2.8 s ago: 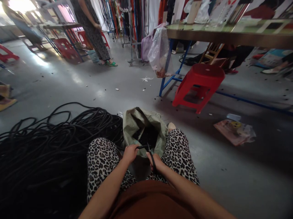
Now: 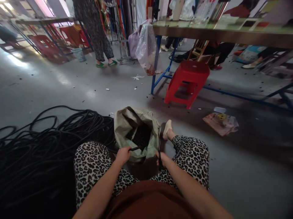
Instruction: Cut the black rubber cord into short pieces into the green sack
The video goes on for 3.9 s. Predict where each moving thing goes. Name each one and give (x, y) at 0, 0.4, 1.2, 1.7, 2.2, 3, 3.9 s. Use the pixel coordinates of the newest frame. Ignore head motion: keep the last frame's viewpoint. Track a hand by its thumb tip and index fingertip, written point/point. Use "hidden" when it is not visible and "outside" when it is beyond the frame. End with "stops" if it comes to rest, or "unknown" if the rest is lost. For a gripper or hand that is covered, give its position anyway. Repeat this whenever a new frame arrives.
black-handled scissors: (159, 156) (154, 156) (145, 157) (144, 155) stops
right hand: (155, 154)/(155, 157) (152, 156)/(153, 161) (138, 156)/(142, 165) (138, 155)/(140, 163) stops

